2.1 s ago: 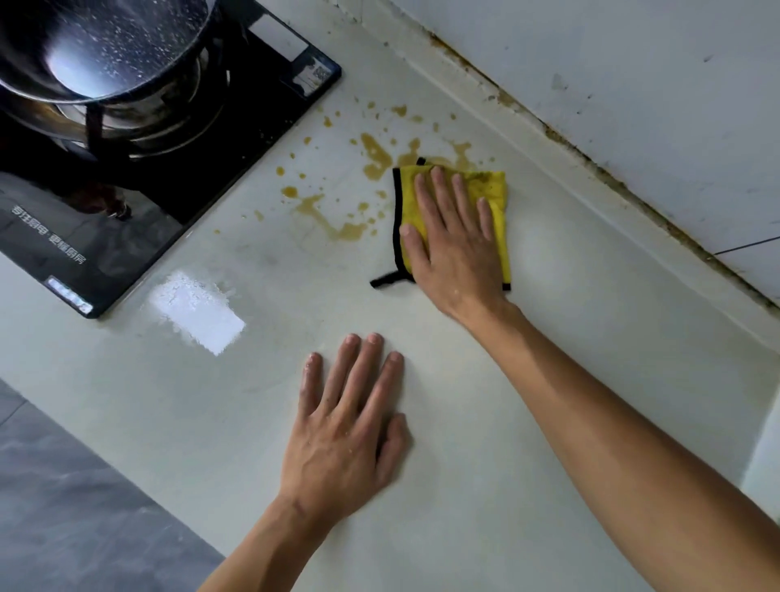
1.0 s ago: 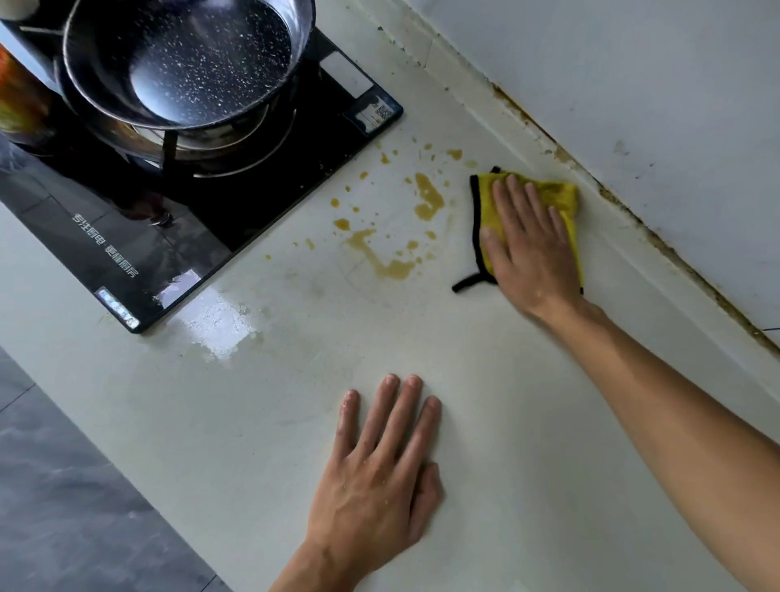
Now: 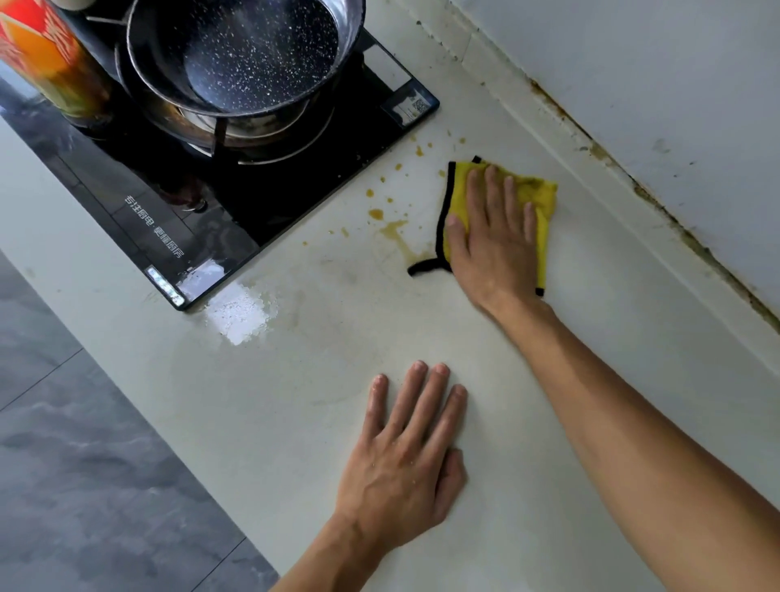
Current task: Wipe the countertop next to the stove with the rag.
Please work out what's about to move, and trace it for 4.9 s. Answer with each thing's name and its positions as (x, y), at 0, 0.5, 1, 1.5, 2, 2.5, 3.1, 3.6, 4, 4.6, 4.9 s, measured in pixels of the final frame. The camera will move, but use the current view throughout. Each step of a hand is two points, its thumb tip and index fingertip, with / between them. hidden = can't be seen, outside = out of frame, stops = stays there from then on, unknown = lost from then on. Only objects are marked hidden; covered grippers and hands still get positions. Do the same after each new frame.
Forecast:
yellow rag with black trim: (496, 227) (441, 264) (427, 296) (447, 306) (452, 309) (454, 235) (477, 260) (457, 205) (431, 209) (425, 229) (381, 270)
left hand: (449, 447)/(449, 386) (448, 448)/(448, 388) (448, 446)/(448, 387) (354, 391)/(344, 340) (355, 390)/(344, 339) (354, 391)/(343, 340) (355, 393)/(345, 341) (356, 393)/(347, 340) (358, 393)/(346, 341) (358, 394)/(347, 341) (352, 394)/(340, 342)
right hand: (458, 215)/(481, 170) (400, 266)/(415, 215) (390, 313)/(384, 258) (423, 294)/(441, 243) (430, 260)/(458, 264) (444, 270)/(453, 251) (440, 272)/(441, 221) (409, 221)/(429, 166) (397, 220)/(397, 171) (384, 231)/(397, 185) (339, 294)/(344, 237)

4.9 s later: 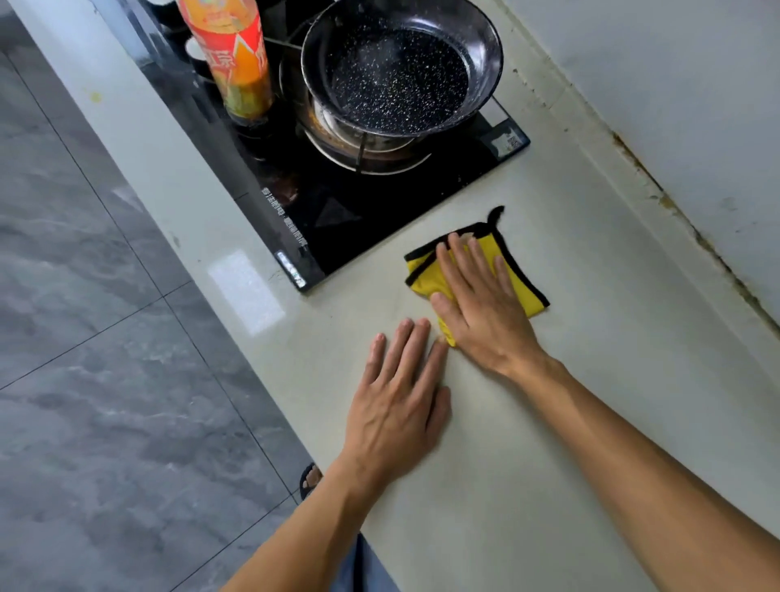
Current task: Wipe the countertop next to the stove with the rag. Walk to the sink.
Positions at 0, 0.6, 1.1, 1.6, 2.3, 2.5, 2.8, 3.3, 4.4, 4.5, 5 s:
yellow rag with black trim: (475, 280) (470, 279) (453, 319) (414, 482) (334, 570) (255, 536) (237, 495) (230, 413) outside outside outside
left hand: (439, 385)/(431, 338) (404, 412)/(387, 358) (408, 419)/(386, 359) (283, 549)/(299, 512) outside outside outside outside outside outside outside
right hand: (436, 295)/(443, 246) (429, 284)/(449, 239) (415, 335)/(419, 287) (420, 474)/(403, 468) (296, 556)/(308, 523) (214, 525)/(231, 492) (205, 484)/(226, 466) (204, 389)/(232, 377) outside outside/(9, 84) outside

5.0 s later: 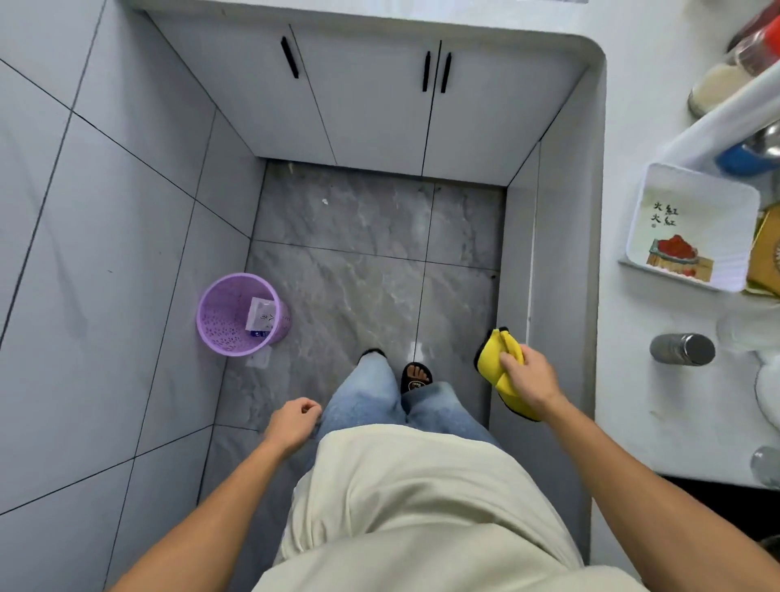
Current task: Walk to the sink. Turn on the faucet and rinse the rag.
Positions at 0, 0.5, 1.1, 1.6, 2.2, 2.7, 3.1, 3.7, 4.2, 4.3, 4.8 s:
yellow rag with black trim: (505, 371) (473, 252) (497, 208) (449, 31) outside outside outside outside outside outside outside
left hand: (314, 413)/(323, 421) (289, 297)/(293, 300) (331, 125)/(338, 132) (295, 125)/(300, 133) outside outside outside outside outside outside outside
right hand: (504, 359)/(502, 361) (471, 240)/(470, 244) (496, 192)/(497, 202) (449, 21)/(446, 27) outside outside outside outside outside outside outside

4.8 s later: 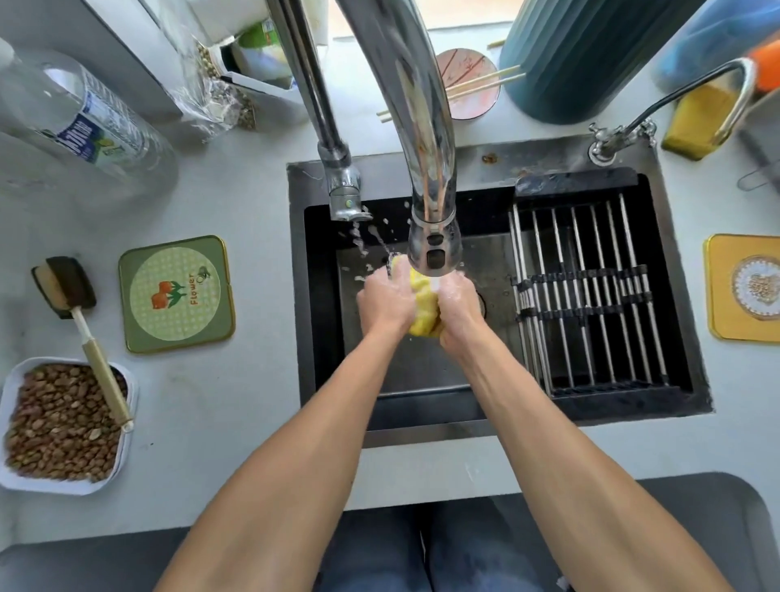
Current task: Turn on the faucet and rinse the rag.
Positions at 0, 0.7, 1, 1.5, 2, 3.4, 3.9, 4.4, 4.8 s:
yellow rag with black trim: (420, 303) (434, 309) (440, 311) (429, 312) (432, 316) (434, 318) (440, 302) (447, 285) (446, 282)
left hand: (396, 263)/(402, 280) (436, 273)/(435, 289) (421, 270)/(428, 299) (395, 268)/(404, 289) (451, 287)/(440, 293) (426, 273)/(432, 302) (440, 272)/(438, 307) (460, 267)/(450, 296) (455, 263)/(451, 290)
right hand: (429, 269)/(413, 277) (425, 285)/(418, 292) (458, 256)/(432, 272) (465, 266)/(447, 294) (456, 281)/(428, 288) (429, 272)/(412, 284) (439, 287)/(420, 295) (441, 304)/(429, 312) (440, 298)/(427, 302)

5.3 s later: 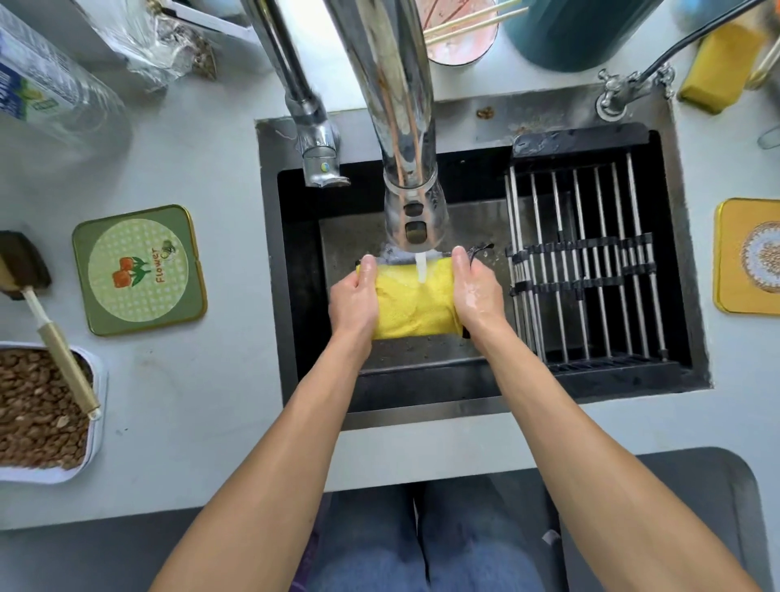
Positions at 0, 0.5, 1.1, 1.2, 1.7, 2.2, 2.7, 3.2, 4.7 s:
yellow rag with black trim: (414, 297) (410, 289) (406, 279) (408, 284) (433, 274) (436, 275) (434, 280) (417, 284) hidden
left hand: (368, 255)/(380, 288) (407, 253)/(407, 263) (407, 263)/(407, 263) (397, 258)/(403, 260) (388, 329)/(392, 336) (413, 281)/(410, 283) (404, 279)/(396, 278) (385, 300)/(392, 275) (425, 245)/(424, 273)
right hand: (461, 246)/(450, 280) (412, 256)/(383, 279) (398, 276)/(380, 284) (413, 272)/(387, 272) (430, 277)/(437, 252) (448, 295)/(429, 252) (466, 284)/(458, 280) (448, 305)/(436, 269) (421, 257)/(407, 271)

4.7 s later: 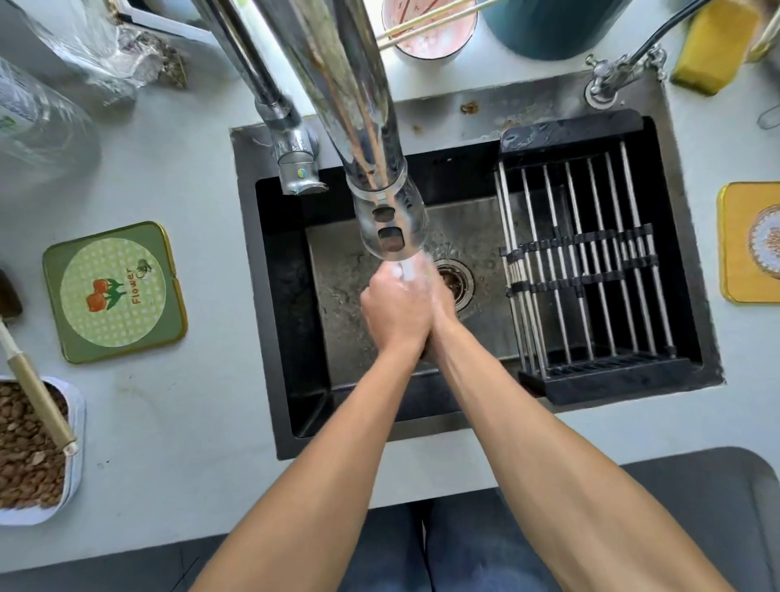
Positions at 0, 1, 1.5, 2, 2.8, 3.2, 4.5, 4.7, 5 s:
yellow rag with black trim: hidden (406, 307) (406, 317) (421, 295) (435, 297) (434, 302) (410, 295) (406, 317) (399, 296)
left hand: (413, 249)/(415, 279) (374, 258)/(385, 281) (374, 260)/(380, 287) (411, 272)/(408, 268) (391, 264)/(430, 291) (420, 253)/(428, 285) (401, 258)/(416, 287) (390, 258)/(396, 283) (378, 268)/(385, 275)
right hand: (411, 262)/(397, 277) (400, 257)/(384, 281) (415, 255)/(394, 282) (448, 257)/(445, 266) (456, 263)/(425, 270) (435, 262)/(423, 279) (425, 243)/(411, 275) (410, 265)/(399, 283) (431, 260)/(426, 264)

